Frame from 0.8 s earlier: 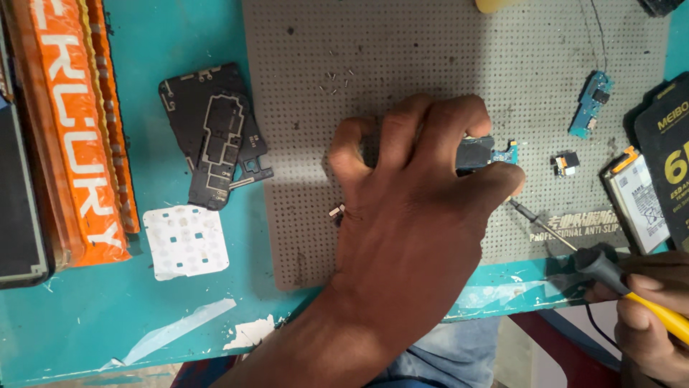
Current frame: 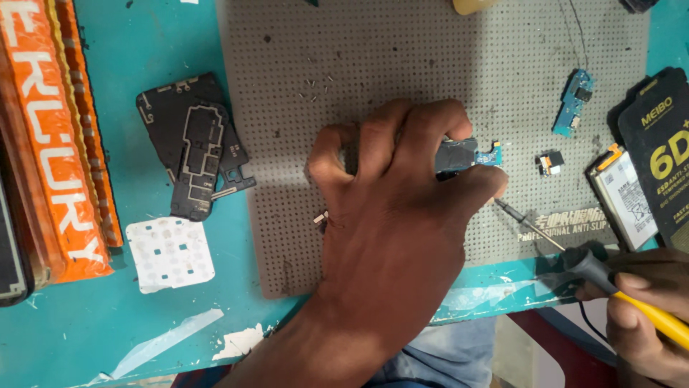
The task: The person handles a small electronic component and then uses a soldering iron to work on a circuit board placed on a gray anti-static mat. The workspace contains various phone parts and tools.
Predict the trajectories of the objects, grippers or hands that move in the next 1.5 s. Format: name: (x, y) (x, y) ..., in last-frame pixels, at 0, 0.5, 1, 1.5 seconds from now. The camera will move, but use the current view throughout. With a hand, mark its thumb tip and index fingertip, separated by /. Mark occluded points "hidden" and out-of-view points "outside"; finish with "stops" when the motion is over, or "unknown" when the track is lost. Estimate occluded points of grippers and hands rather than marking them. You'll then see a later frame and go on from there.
right hand: (614, 299)/(609, 300) (607, 309)/(621, 284) stops

